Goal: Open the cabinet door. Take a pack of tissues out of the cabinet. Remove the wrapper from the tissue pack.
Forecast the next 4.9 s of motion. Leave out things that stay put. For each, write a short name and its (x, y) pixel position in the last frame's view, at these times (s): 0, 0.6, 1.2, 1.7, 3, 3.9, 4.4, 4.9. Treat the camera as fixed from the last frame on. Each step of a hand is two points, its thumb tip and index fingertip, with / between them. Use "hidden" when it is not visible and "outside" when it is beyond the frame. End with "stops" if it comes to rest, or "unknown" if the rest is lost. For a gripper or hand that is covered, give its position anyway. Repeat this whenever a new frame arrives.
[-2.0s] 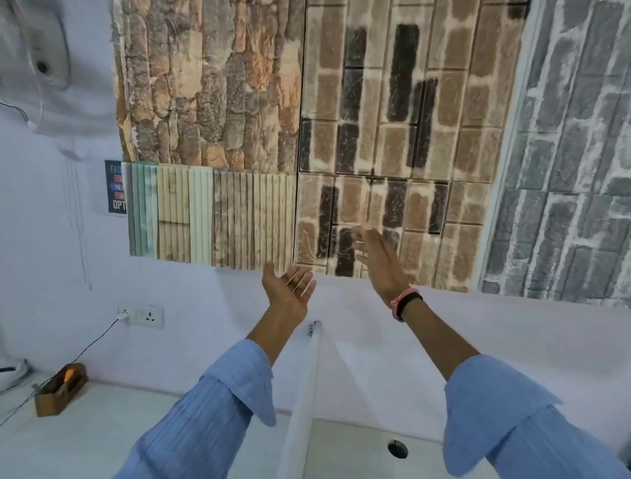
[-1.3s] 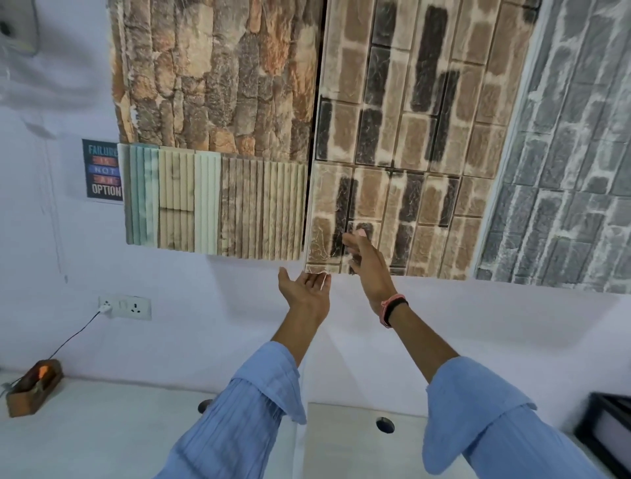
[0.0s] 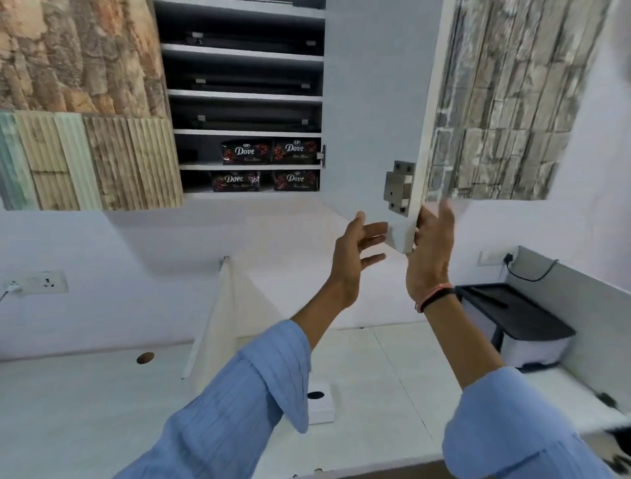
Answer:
brown brick-patterned cabinet door: (386, 89) (405, 108) (405, 108) (405, 108) (405, 108) hidden hidden hidden
black and clear Dove tissue wrapper: (236, 181) (236, 181) (230, 179) (228, 182) (257, 280) (269, 347) (277, 355) (273, 365)
stack of white tissues: hidden hidden hidden hidden (262, 271) (268, 325) (278, 330) (288, 342)
left hand: (362, 217)/(388, 228) (216, 189)/(243, 197) (179, 191)/(202, 197) (183, 207)/(202, 211) (250, 279)/(253, 274) (264, 349)/(264, 354) (271, 363)/(271, 363) (263, 375)/(255, 375)
right hand: (441, 197)/(397, 199) (288, 173)/(277, 173) (253, 185)/(254, 192) (252, 192)/(251, 192) (287, 261)/(282, 262) (287, 351)/(284, 355) (285, 361)/(281, 359) (294, 368)/(291, 373)

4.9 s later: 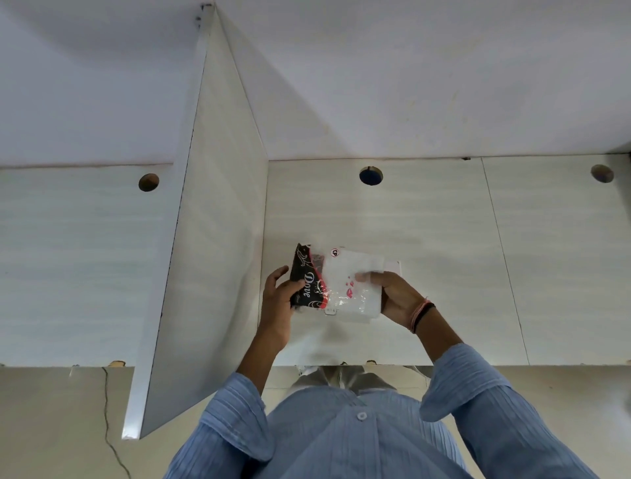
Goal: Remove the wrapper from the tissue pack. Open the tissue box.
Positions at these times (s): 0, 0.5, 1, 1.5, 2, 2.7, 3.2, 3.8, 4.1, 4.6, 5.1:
black and clear Dove tissue wrapper: (320, 281) (298, 296) (267, 301) stops
stack of white tissues: (352, 284) (367, 278) (319, 293) (284, 301) (290, 304) stops
white tissue box with oval slot: (377, 290) (377, 290) (377, 290) (377, 290) (377, 290) (374, 282) (351, 281) (344, 289) (340, 291) (367, 290) (370, 294)
gray square tissue box lid: hidden hidden hidden hidden hidden hidden (334, 283) (326, 292) (322, 292) (311, 286) (304, 291)
left hand: (305, 283)/(292, 270) (290, 298)/(287, 295) (314, 286)/(314, 284) (288, 301)/(282, 302) (284, 321)/(285, 307) (313, 308)/(314, 297) (330, 279)/(336, 279) (332, 283)/(339, 285) (329, 286)/(335, 288) (302, 275)/(319, 274) (291, 281)/(308, 279)
right hand: (355, 279)/(349, 272) (380, 272)/(376, 262) (335, 278)/(332, 270) (354, 285)/(353, 285) (365, 286)/(366, 286) (351, 294)/(395, 268) (359, 282)/(353, 271) (352, 288)/(343, 280) (349, 289)/(339, 282) (380, 281)/(360, 283) (387, 287)/(370, 293)

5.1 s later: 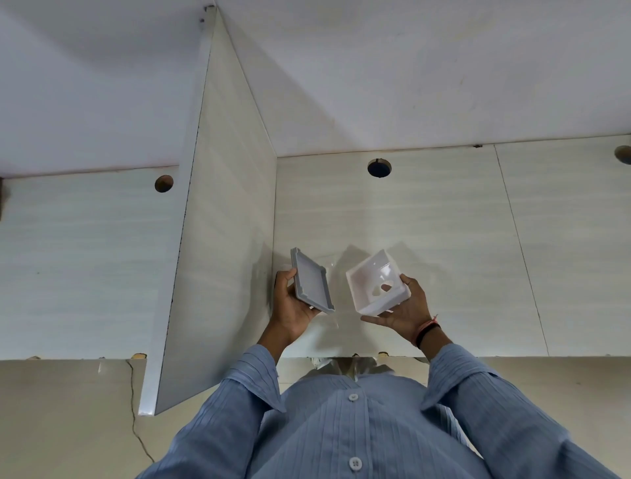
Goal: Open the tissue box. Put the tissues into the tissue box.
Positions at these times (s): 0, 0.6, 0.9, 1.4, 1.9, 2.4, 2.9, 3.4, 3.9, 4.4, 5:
white tissue box with oval slot: (378, 283) (372, 291) (357, 291) stops
gray square tissue box lid: (312, 281) (320, 281) (324, 281) (355, 277) (419, 287) (414, 292) stops
left hand: (300, 273)/(317, 271) (308, 274)/(324, 273) (311, 272)/(327, 272) (333, 272)/(346, 271) (340, 307)/(332, 305) (346, 310)/(347, 307) (313, 298)/(314, 291) (311, 293)/(286, 293) (318, 294)/(294, 293) (306, 302)/(292, 291) (315, 300)/(302, 293)
right hand: (396, 277)/(380, 285) (391, 301)/(382, 305) (388, 312)/(383, 318) (367, 288)/(363, 290) (440, 297)/(433, 292) (426, 312)/(426, 304) (420, 298)/(419, 287) (386, 294)/(379, 289) (387, 296)/(381, 291) (378, 295)/(371, 291) (379, 297)/(373, 294)

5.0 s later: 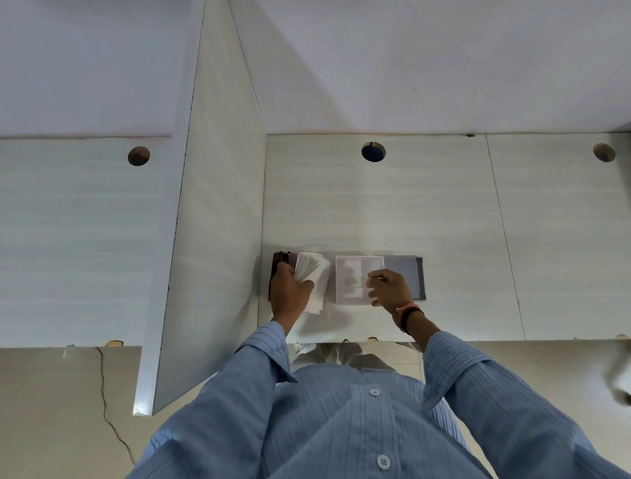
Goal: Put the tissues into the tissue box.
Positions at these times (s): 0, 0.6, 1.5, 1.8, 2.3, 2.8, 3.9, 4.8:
stack of white tissues: (312, 281) (338, 268) (357, 288) (356, 292) (356, 299) (362, 293) (362, 280) (363, 277)
left hand: (308, 286)/(294, 278) (339, 269)/(338, 259) (339, 248)/(321, 255) (341, 249)/(337, 262) (343, 256)/(327, 267) (342, 293)/(343, 287) (350, 276)/(340, 274) (354, 304)/(334, 277)
right hand: (373, 284)/(367, 280) (371, 230)/(342, 243) (373, 245)/(366, 273) (371, 255)/(365, 268) (365, 259)/(367, 272) (368, 276)/(364, 284) (373, 284)/(388, 268) (366, 295)/(378, 276)

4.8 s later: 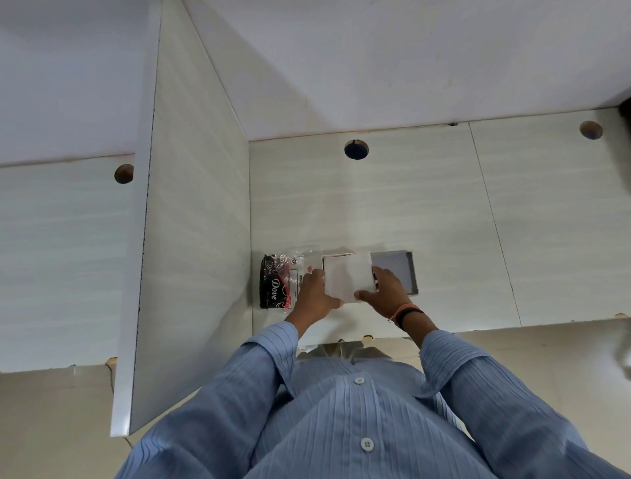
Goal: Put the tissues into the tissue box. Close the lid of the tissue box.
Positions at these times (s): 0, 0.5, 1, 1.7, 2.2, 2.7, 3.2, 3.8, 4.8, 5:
gray square tissue box lid: (396, 270) (396, 270) (396, 270) (396, 270) (396, 270) (396, 270) (396, 270) (392, 268) (343, 231) (342, 251)
left hand: (344, 304)/(324, 278) (341, 303)/(327, 278) (339, 297)/(343, 295) (340, 286)/(336, 284) (338, 292)/(335, 272) (333, 294)/(339, 280) (330, 298)/(336, 276) (327, 283)/(331, 277) (325, 240)/(330, 240) (324, 264)/(322, 261)
right hand: (356, 294)/(367, 275) (361, 286)/(367, 267) (368, 293)/(362, 295) (363, 287)/(360, 276) (360, 294)/(358, 263) (363, 292)/(355, 274) (363, 291)/(355, 269) (383, 277)/(381, 274) (364, 244)/(357, 246) (374, 258)/(363, 262)

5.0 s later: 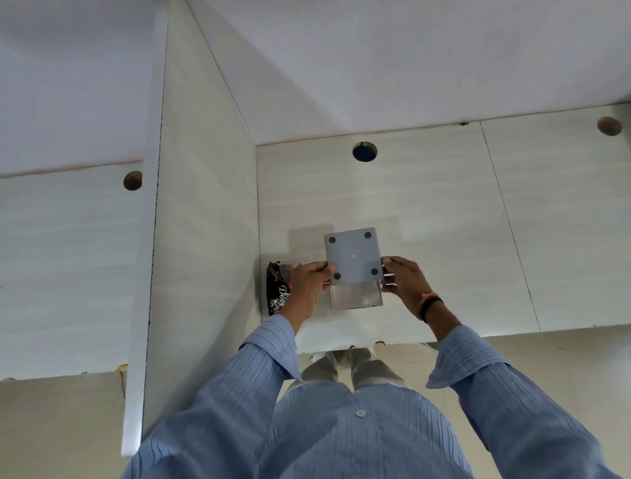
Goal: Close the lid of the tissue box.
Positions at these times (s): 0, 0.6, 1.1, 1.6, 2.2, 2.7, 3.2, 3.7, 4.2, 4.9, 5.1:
white tissue box with oval slot: (356, 293) (356, 293) (356, 293) (356, 293) (356, 293) (356, 293) (352, 288) (353, 287) (365, 263) (361, 252) (361, 253)
gray square tissue box lid: (353, 256) (358, 281) (356, 284) (354, 286) (350, 288) (352, 288) (352, 288) (352, 287) hidden hidden hidden
left hand: (334, 269)/(332, 266) (335, 292)/(333, 284) (333, 291)/(336, 286) (330, 291)/(332, 287) (328, 293)/(331, 291) (328, 294)/(330, 291) (326, 293)/(335, 294) (326, 294)/(335, 291) (339, 263)/(341, 273) (344, 273)/(352, 266) (329, 274)/(326, 263)
right hand: (385, 263)/(375, 267) (382, 288)/(382, 284) (381, 291)/(380, 290) (381, 294)/(378, 295) (377, 297)/(374, 299) (377, 299)/(376, 301) (377, 301)/(379, 291) (378, 292)/(372, 282) (386, 259)/(390, 262) (385, 273)/(385, 258) (385, 270)/(389, 261)

